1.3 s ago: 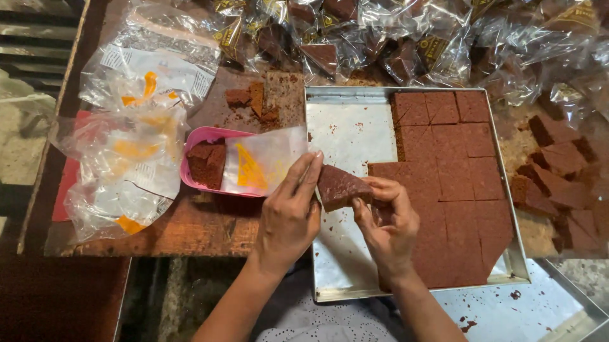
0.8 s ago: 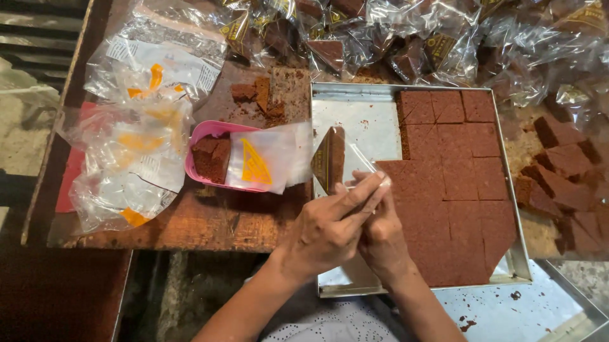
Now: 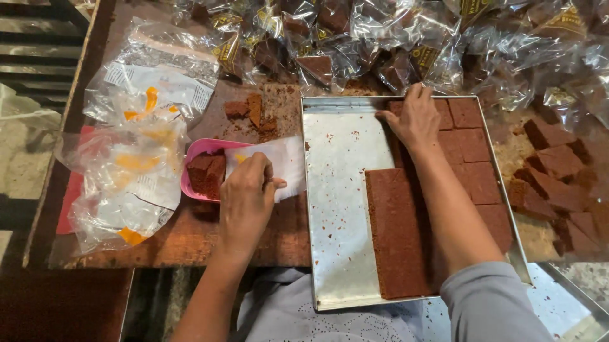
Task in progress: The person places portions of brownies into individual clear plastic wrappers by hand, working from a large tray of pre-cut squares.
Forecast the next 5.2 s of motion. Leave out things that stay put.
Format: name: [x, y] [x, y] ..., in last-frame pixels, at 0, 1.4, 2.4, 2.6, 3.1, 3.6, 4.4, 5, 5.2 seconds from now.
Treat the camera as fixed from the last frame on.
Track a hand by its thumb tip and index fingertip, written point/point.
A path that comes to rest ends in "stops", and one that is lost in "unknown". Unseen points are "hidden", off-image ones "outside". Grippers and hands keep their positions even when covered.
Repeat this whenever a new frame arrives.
triangular brownie piece: [395, 110] [328, 174] hidden hidden hidden hidden hidden hidden hidden
clear plastic wrapper with gold label: [271, 165] [340, 181] hidden hidden hidden hidden hidden hidden hidden
triangular brownie piece: [408, 121] [408, 121] [412, 125] [415, 139] [351, 214] [362, 203] [364, 207] [415, 79] hidden
clear plastic wrapper with gold label: hidden [261, 174] [272, 167] [270, 167] [286, 176] [317, 189] [344, 188] [445, 82] hidden
left hand: [284, 180]/[268, 178] [349, 217]/[376, 187] [285, 179]/[273, 177] [270, 183]/[274, 177] [308, 210]/[322, 170] [338, 224]/[354, 174] [341, 228]/[365, 184] [293, 169]/[288, 143] [274, 181]/[282, 155]
right hand: [381, 115]/[413, 91] [355, 212]/[356, 198] [421, 131]/[413, 116] [413, 148]/[416, 123] [357, 222]/[368, 199] [361, 210]/[383, 208] [356, 213]/[371, 214] [461, 116]/[456, 102] [413, 105]/[443, 84]

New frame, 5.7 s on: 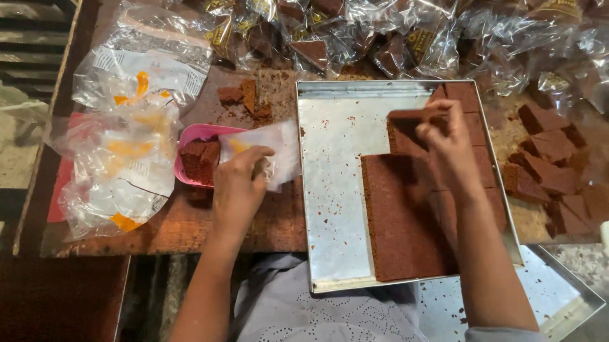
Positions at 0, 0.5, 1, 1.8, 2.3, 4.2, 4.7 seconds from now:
triangular brownie piece: [415, 118] [377, 184] [346, 168] hidden hidden hidden hidden
clear plastic wrapper with gold label: [265, 150] [262, 159] [337, 177] hidden hidden hidden hidden
triangular brownie piece: [439, 96] [439, 96] [439, 96] [436, 111] [443, 117] [329, 189] [403, 219]
clear plastic wrapper with gold label: hidden hidden [257, 159] [269, 150] [265, 150] [345, 189] [411, 213]
left hand: [269, 167]/[273, 159] [252, 182]/[258, 158] [334, 207]/[355, 168] [269, 167]/[267, 161] [271, 184]/[283, 161] [541, 273]/[588, 241] [286, 156]/[257, 124]
right hand: [414, 128]/[420, 113] [393, 176]/[397, 159] [351, 197]/[365, 190] [444, 107]/[426, 96] [439, 137]/[445, 99] [348, 219]/[343, 206] [433, 203]/[413, 203]

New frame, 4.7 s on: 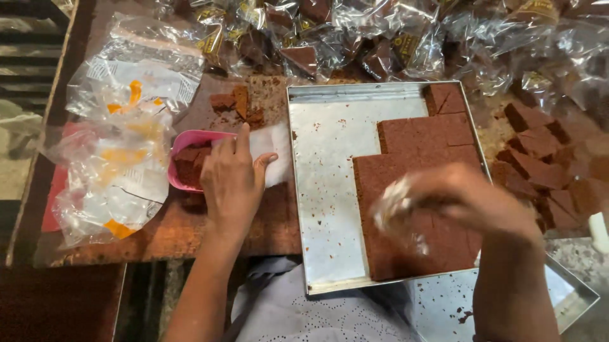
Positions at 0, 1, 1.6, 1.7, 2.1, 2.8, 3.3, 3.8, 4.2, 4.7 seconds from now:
triangular brownie piece: [439, 96] [417, 154] [348, 184] [322, 163] [369, 201] hidden hidden hidden hidden hidden
clear plastic wrapper with gold label: [269, 152] [256, 157] [310, 169] [328, 166] [378, 184] hidden hidden hidden hidden hidden
triangular brownie piece: [454, 103] [454, 103] [454, 103] [454, 103] [454, 103] [454, 97] [341, 185] [310, 165] hidden hidden
clear plastic wrapper with gold label: hidden hidden [250, 155] [250, 155] [250, 155] [262, 155] [275, 153] [321, 165] hidden hidden
left hand: [278, 158]/[248, 128] [251, 174]/[252, 166] [325, 208]/[342, 164] [341, 208]/[363, 170] [286, 161]/[278, 138] [253, 184]/[265, 167] [308, 192]/[320, 143] [350, 208]/[379, 179] [256, 167]/[259, 132] [248, 174]/[260, 159]
right hand: [420, 198]/[402, 199] [432, 158]/[426, 122] [344, 195]/[356, 186] [343, 200]/[346, 187] [394, 191]/[375, 181] [451, 96]/[470, 83] [350, 195]/[345, 176] [341, 199]/[332, 187] [434, 87]/[426, 60] [371, 172]/[373, 158]

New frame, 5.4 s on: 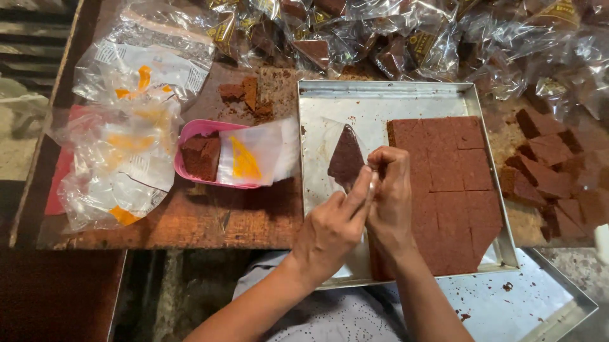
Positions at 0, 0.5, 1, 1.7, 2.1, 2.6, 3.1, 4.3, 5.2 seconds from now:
triangular brownie piece: [400, 130] [400, 130] [399, 134] [362, 176] [340, 147] [401, 120] hidden hidden hidden
clear plastic wrapper with gold label: [258, 152] [258, 152] [269, 150] [291, 145] [337, 149] [427, 120] hidden hidden hidden
triangular brownie piece: [414, 143] [414, 143] [414, 143] [414, 143] [414, 143] [414, 143] [419, 143] [381, 205] hidden
clear plastic wrapper with gold label: hidden hidden hidden hidden [270, 151] [270, 151] [282, 148] [385, 194] hidden
left hand: [349, 202]/[373, 179] [269, 164]/[269, 129] [259, 168]/[269, 151] [309, 176]/[320, 138] [349, 188]/[372, 152] [300, 155]/[297, 124] [269, 164]/[268, 146] [341, 186]/[359, 159] [286, 168]/[289, 158]
right hand: [363, 177]/[370, 163] [442, 95]/[445, 63] [402, 143]/[401, 118] [388, 188]/[374, 165] [360, 184]/[361, 175] [449, 146]/[443, 136] [430, 155]/[419, 139] [408, 193]/[397, 186] [417, 205]/[418, 172]

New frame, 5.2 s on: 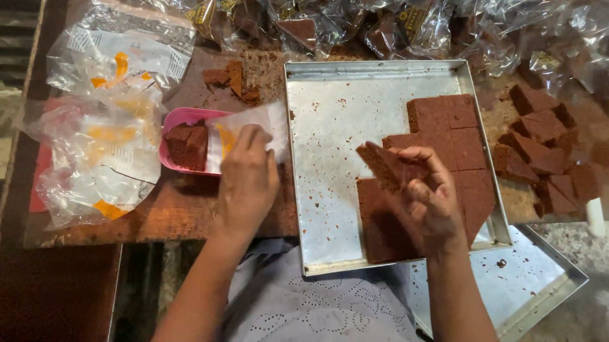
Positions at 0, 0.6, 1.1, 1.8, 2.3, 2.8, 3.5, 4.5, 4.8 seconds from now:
triangular brownie piece: [383, 164] [362, 176] [358, 171] [330, 169] hidden hidden hidden hidden hidden
clear plastic wrapper with gold label: [249, 133] [304, 125] [317, 134] [344, 171] hidden hidden hidden hidden hidden
triangular brownie piece: [394, 143] [394, 143] [394, 143] [394, 143] [396, 149] [398, 147] [336, 153] hidden hidden
clear plastic wrapper with gold label: hidden [245, 139] [245, 139] [245, 139] [264, 132] [255, 135] [347, 158] hidden hidden
triangular brownie piece: [369, 192] [369, 192] [369, 192] [369, 192] [369, 192] [369, 192] hidden [388, 152] [364, 162]
clear plastic wrapper with gold label: hidden hidden hidden hidden hidden hidden [246, 137] [259, 133] [253, 133]
left hand: [273, 156]/[275, 145] [322, 163]/[325, 140] [323, 189]/[344, 135] [356, 193]/[382, 167] [264, 146]/[254, 137] [248, 153]/[251, 142] [364, 212]/[383, 182] [255, 143]/[243, 136] [258, 143]/[264, 135]
right hand: [408, 188]/[409, 154] [369, 186]/[387, 175] [350, 181]/[374, 172] [366, 204]/[354, 188] [406, 157]/[403, 129] [408, 156]/[412, 137] [369, 165]/[361, 136] [388, 168]/[392, 151] [386, 167]/[373, 152]

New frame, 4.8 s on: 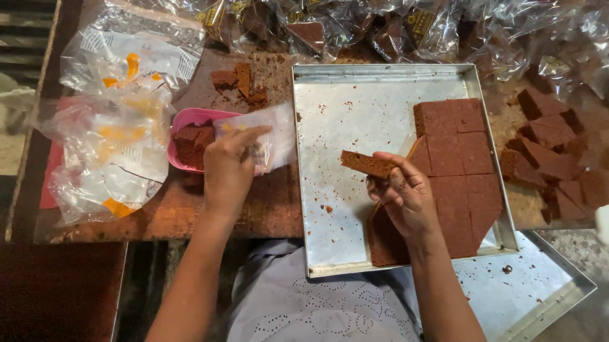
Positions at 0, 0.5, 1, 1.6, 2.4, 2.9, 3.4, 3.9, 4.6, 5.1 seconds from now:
triangular brownie piece: [369, 165] [334, 180] [323, 160] hidden hidden hidden hidden hidden hidden hidden
clear plastic wrapper with gold label: [259, 135] [268, 131] [338, 162] hidden hidden hidden hidden hidden hidden hidden
triangular brownie piece: [383, 215] hidden hidden [387, 210] [362, 147] hidden hidden hidden hidden hidden
clear plastic wrapper with gold label: hidden hidden [254, 139] [267, 132] [369, 152] hidden hidden hidden hidden hidden
triangular brownie piece: [420, 158] [420, 158] [420, 158] [420, 158] [420, 158] [412, 167] [392, 165] [321, 148] hidden hidden
clear plastic wrapper with gold label: hidden hidden hidden hidden [256, 138] [266, 132] [258, 132] [330, 146] hidden hidden
left hand: [264, 145]/[270, 137] [286, 179]/[302, 146] [356, 212]/[379, 187] [271, 149]/[260, 140] [380, 206]/[398, 190] [257, 152]/[262, 134] [270, 166]/[284, 146] [345, 187]/[364, 154] [271, 152]/[268, 109] [262, 151]/[269, 141]
right hand: [392, 171]/[378, 155] [345, 194]/[353, 164] [353, 187]/[342, 170] [395, 231]/[382, 200] [383, 155]/[395, 143] [425, 178]/[403, 149] [412, 181]/[411, 152] [348, 185]/[351, 169] [512, 80]/[509, 52] [428, 126]/[436, 98]

